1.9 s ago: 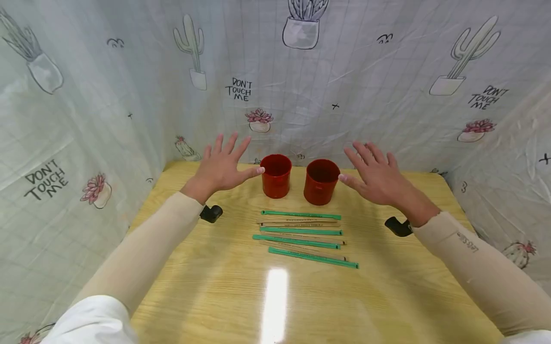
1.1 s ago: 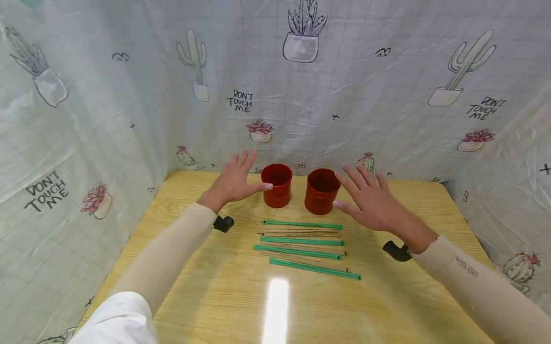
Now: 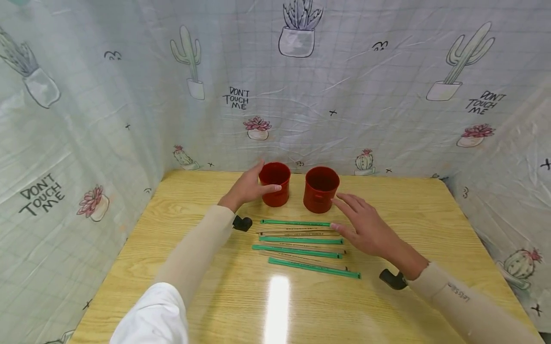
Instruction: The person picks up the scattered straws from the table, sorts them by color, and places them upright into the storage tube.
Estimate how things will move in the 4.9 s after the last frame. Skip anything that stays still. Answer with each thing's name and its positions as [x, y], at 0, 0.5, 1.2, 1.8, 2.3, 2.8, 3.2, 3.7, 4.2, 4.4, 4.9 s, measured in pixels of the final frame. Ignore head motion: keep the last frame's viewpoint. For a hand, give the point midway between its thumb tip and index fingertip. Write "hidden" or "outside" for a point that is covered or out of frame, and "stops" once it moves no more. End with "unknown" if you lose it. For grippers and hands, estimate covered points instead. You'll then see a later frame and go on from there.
green wrapped straw: [300, 223] [300, 223] [300, 223] [300, 223] [300, 223] [301, 225] [306, 215] [323, 186] [310, 161] [302, 151] [296, 139]
right hand: [331, 213] [333, 220] [329, 219] [326, 224] [326, 227] [327, 228] [330, 229] [328, 217] [308, 194] [301, 187] [288, 172]

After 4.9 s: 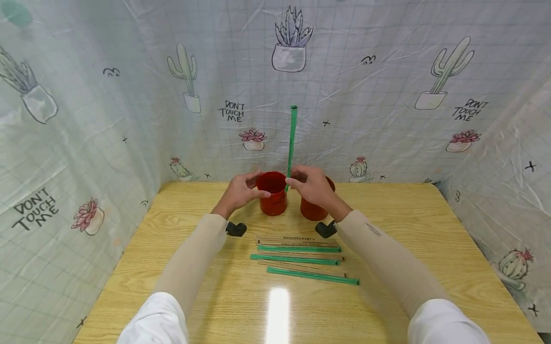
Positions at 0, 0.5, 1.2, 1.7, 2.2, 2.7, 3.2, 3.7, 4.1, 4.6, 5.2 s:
green wrapped straw: [291, 149] [279, 146] [272, 155] [268, 171] stops
green wrapped straw: [299, 248] [299, 248] [299, 248] [299, 248] [299, 248] [299, 248] [299, 248] [299, 248] [299, 249] [300, 252] [297, 236]
right hand: [284, 181] [276, 177] [270, 181] [268, 181] [277, 188] [294, 215] [314, 243] [324, 247] [324, 250] [325, 252] [324, 241]

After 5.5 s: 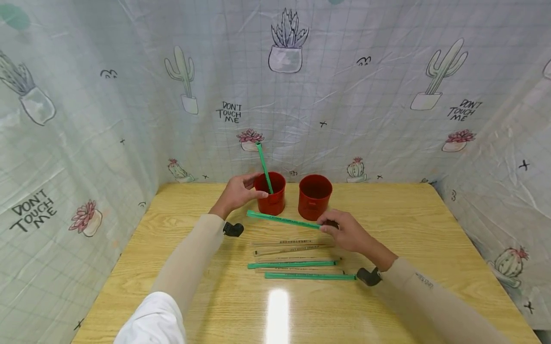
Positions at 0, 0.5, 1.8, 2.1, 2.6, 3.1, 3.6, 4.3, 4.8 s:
green wrapped straw: [289, 222] [282, 185] [272, 152] [271, 168] stops
right hand: [318, 229] [304, 206] [273, 175] [275, 179] [280, 203] [307, 246] [317, 266] [316, 266] [320, 263]

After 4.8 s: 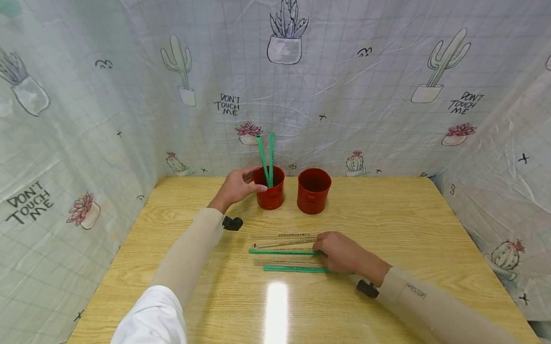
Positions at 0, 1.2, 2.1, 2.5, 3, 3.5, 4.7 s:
green wrapped straw: [292, 252] [285, 154] [284, 126] [281, 125] [278, 137] [274, 160] [274, 160]
right hand: [318, 256] [289, 185] [278, 159] [276, 157] [276, 166] [277, 170] [305, 257]

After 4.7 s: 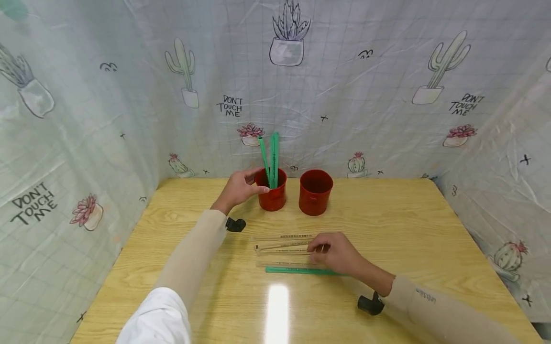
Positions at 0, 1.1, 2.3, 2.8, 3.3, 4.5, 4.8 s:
green wrapped straw: [311, 271] [311, 270] [307, 251] [304, 220] [295, 173] [284, 150] [282, 153]
right hand: [307, 257] [316, 270] [320, 254] [310, 225] [295, 184] [281, 164] [280, 164]

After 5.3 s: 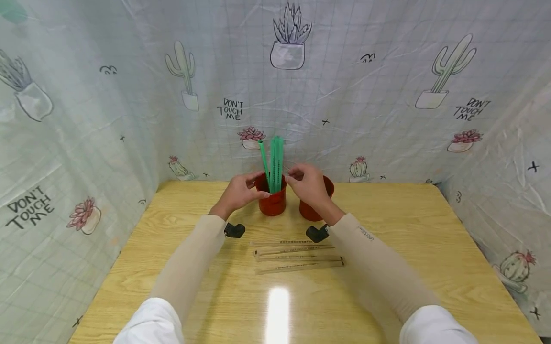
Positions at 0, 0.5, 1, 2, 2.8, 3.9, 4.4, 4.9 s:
brown paper-wrapped straw: [299, 256] [299, 256] [299, 256] [299, 256] [299, 260] [331, 216] [342, 160] [328, 155]
left hand: [265, 182] [272, 175] [295, 177] [311, 186] stops
right hand: [285, 176] [291, 202] [296, 227] [318, 255] [320, 259] [345, 233] [337, 188] [324, 180]

